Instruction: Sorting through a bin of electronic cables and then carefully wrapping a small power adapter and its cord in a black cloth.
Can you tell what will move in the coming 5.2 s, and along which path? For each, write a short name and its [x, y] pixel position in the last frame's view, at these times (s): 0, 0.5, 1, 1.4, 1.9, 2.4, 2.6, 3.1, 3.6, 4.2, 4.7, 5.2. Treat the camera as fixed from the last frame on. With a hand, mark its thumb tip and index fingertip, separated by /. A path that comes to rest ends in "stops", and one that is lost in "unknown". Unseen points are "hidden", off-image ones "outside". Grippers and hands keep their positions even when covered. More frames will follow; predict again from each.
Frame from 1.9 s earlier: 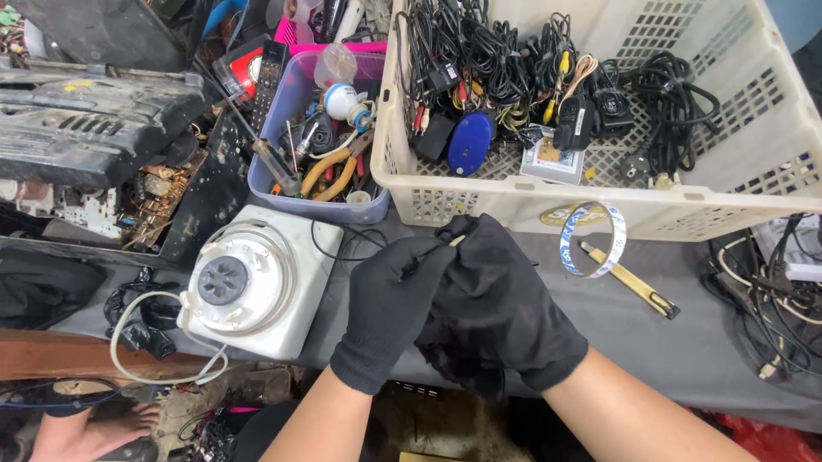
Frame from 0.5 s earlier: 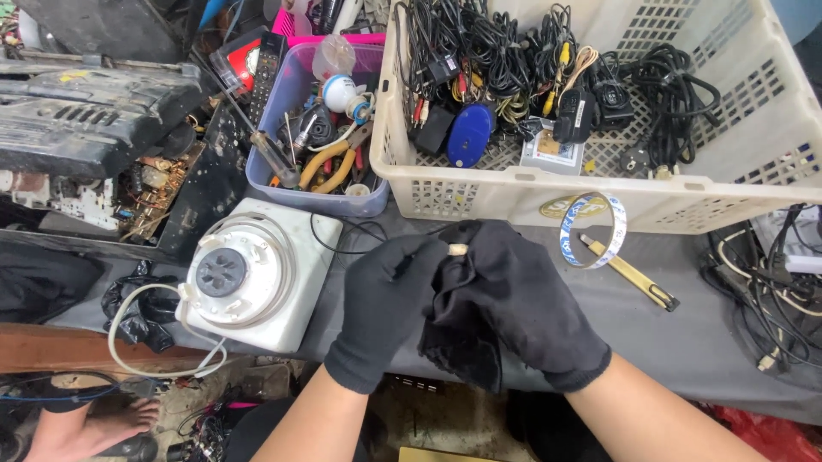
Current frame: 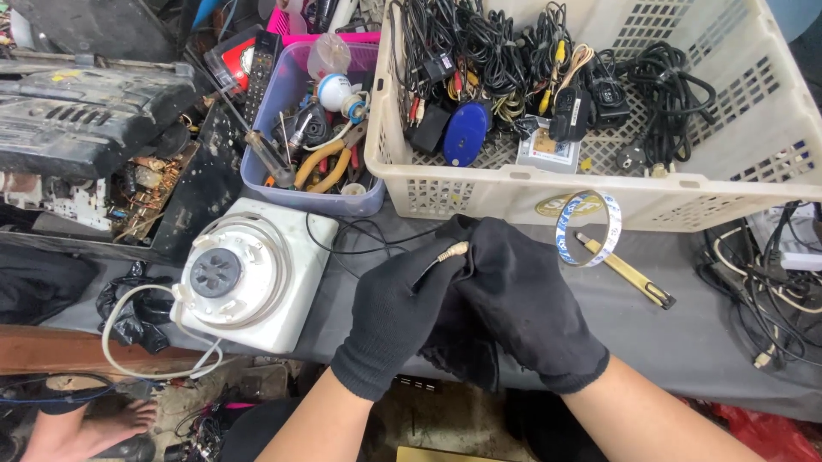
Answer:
black cloth: [485, 302] [484, 296] [478, 299] [480, 303] [481, 302] [472, 308] [467, 327] [470, 315] [470, 312] [456, 295] [456, 288] [464, 281]
thin black cable with cream plugs: [385, 243] [382, 244] [382, 241] [383, 242] [380, 242] [381, 244] [381, 244] [383, 242] [383, 242] [369, 241] [366, 239] [374, 237]
left hand: [457, 255]/[456, 238] [440, 260]/[438, 251] [433, 258]/[431, 271] [453, 269]/[441, 276] [447, 277]/[440, 268] [435, 244]/[427, 278] [434, 253]/[414, 289] [424, 247]/[423, 288] [436, 252]/[433, 266] [440, 248]/[432, 246] [440, 243]/[436, 233] [439, 251]/[441, 237]
right hand: [459, 284]/[450, 247] [461, 274]/[453, 241] [451, 266]/[445, 236] [453, 281]/[447, 252] [450, 281]/[445, 254] [436, 280]/[433, 256] [441, 295]/[438, 270] [431, 286]/[430, 264] [442, 298]/[442, 277] [429, 275]/[433, 257] [429, 282]/[434, 265] [439, 286]/[444, 268]

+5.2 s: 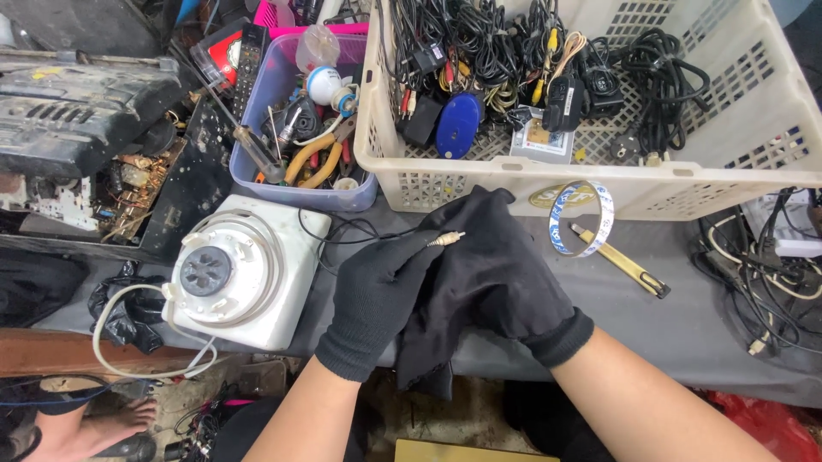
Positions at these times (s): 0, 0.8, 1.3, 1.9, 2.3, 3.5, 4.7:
left hand: [437, 247]/[438, 233] [440, 258]/[432, 256] [431, 244]/[426, 245] [434, 250]/[427, 256] [435, 254]/[429, 253] [433, 243]/[431, 238] [438, 254]/[433, 246]
right hand: [437, 281]/[442, 264] [429, 290]/[437, 272] [426, 275]/[436, 212] [426, 273]/[444, 198] [414, 281]/[434, 211] [429, 271]/[451, 217] [419, 275]/[439, 239]

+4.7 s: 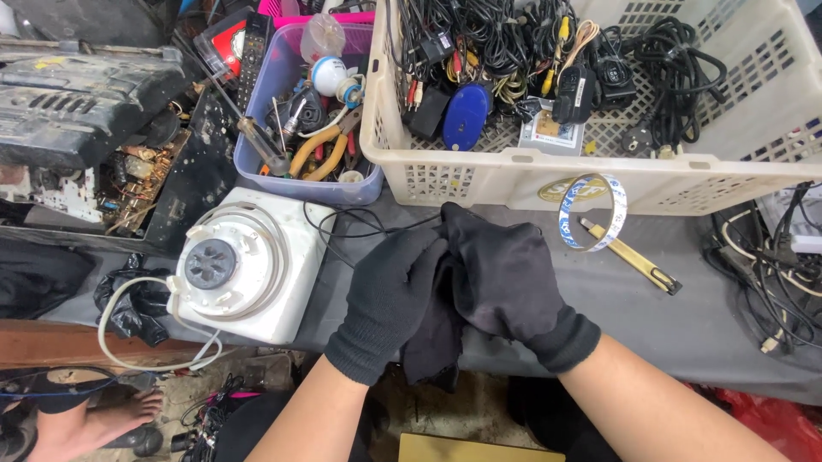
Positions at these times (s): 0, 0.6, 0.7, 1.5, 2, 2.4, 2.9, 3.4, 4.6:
thin black cable with cream plugs: [383, 231] [384, 229] [383, 229] [384, 230] [375, 225] [362, 216] [369, 222] [383, 229] [385, 229]
left hand: [444, 247]/[440, 240] [437, 242]/[435, 239] [442, 239]/[436, 236] [441, 240]/[444, 232] [440, 240]/[442, 225] [416, 225]/[416, 219] [427, 231]/[429, 228] [439, 243]/[441, 234] [434, 240]/[450, 244]
right hand: [425, 269]/[445, 232] [439, 257]/[437, 220] [434, 256]/[438, 222] [432, 261]/[455, 231] [441, 251]/[462, 220] [455, 240]/[474, 211] [454, 233]/[471, 204] [453, 230]/[458, 232] [445, 249]/[466, 220]

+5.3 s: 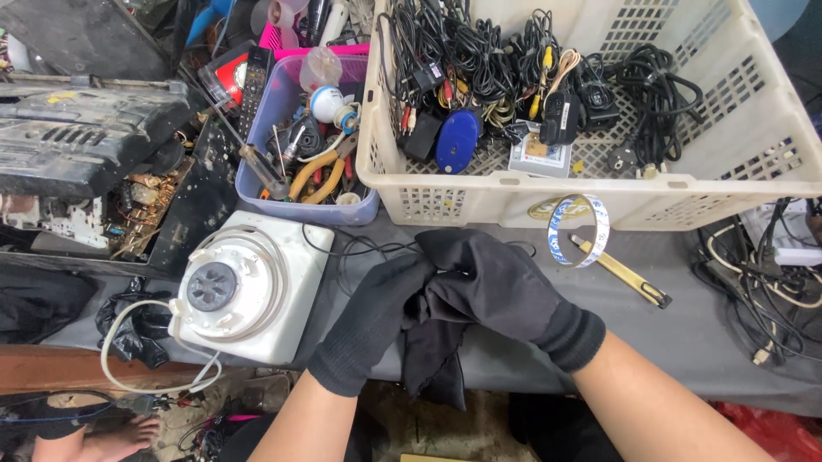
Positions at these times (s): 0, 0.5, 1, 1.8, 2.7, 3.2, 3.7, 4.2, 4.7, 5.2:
black cloth: [456, 302] [455, 298] [449, 294] [438, 301] [438, 292] [425, 304] [417, 306] [414, 298] [426, 280] [426, 274]
thin black cable with cream plugs: [378, 248] [374, 248] [370, 243] [335, 251] [362, 249] [343, 231] [355, 243] [361, 228] [374, 233] [356, 221]
left hand: [438, 260]/[434, 276] [419, 258]/[431, 253] [417, 263]/[427, 248] [418, 247]/[416, 240] [401, 262]/[401, 248] [407, 242]/[406, 238] [349, 229]/[362, 261] [387, 222]/[388, 207] [406, 259]/[391, 220] [384, 257]/[377, 229]
right hand: [432, 286]/[447, 259] [434, 265]/[443, 249] [439, 285]/[432, 277] [427, 275]/[452, 258] [452, 272]/[452, 250] [427, 251]/[421, 226] [420, 279]/[412, 286] [417, 247]/[400, 250] [439, 248]/[425, 234] [439, 259]/[437, 221]

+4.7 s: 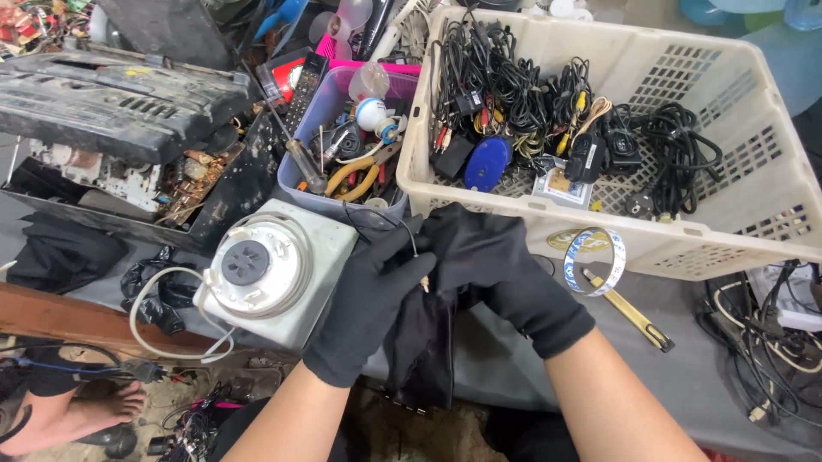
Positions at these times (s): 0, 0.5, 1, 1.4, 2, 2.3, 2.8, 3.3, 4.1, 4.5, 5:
thin black cable with cream plugs: [406, 231] [390, 218] [393, 218] [410, 261] [421, 239] [417, 242] [431, 285] [453, 303] [488, 337] [388, 264] [425, 261]
left hand: [433, 259]/[422, 222] [412, 255]/[407, 229] [418, 249]/[415, 225] [433, 258]/[419, 219] [425, 277]/[428, 263] [418, 290]/[421, 301] [427, 308]/[422, 322] [446, 340]/[440, 353] [501, 450]/[478, 457] [417, 283]/[435, 269] [444, 288]/[435, 261]
right hand: [460, 256]/[448, 242] [457, 267]/[459, 232] [441, 273]/[445, 242] [433, 269]/[454, 246] [429, 258]/[441, 254] [450, 260]/[445, 259] [457, 257]/[455, 260] [465, 239]/[457, 248] [472, 249]/[470, 258] [452, 251]/[457, 249] [450, 303]/[464, 265]

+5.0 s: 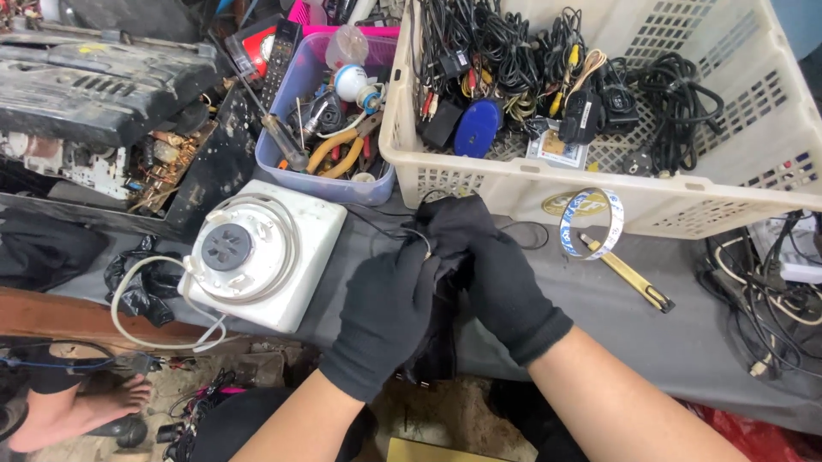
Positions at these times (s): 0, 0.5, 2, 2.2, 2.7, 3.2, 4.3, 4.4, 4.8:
black cloth: [447, 263] [441, 251] [439, 234] [441, 243] [441, 264] [435, 255] [437, 270] [435, 273] [444, 259]
thin black cable with cream plugs: [419, 239] [461, 286] [452, 295] [466, 302] [416, 308] [446, 301] [405, 238] [371, 247] [412, 265]
left hand: [438, 264]/[427, 238] [459, 322]/[441, 334] [490, 314]/[493, 284] [491, 318]/[498, 290] [448, 274]/[434, 266] [435, 307]/[437, 289] [305, 256]/[312, 279] [324, 236]/[323, 229] [438, 260]/[436, 243]
right hand: [447, 280]/[460, 241] [465, 255]/[467, 254] [441, 245]/[436, 251] [464, 236]/[458, 241] [474, 229]/[461, 238] [456, 243]/[450, 246] [464, 251]/[471, 244] [469, 252]/[467, 246] [445, 263]/[462, 247]

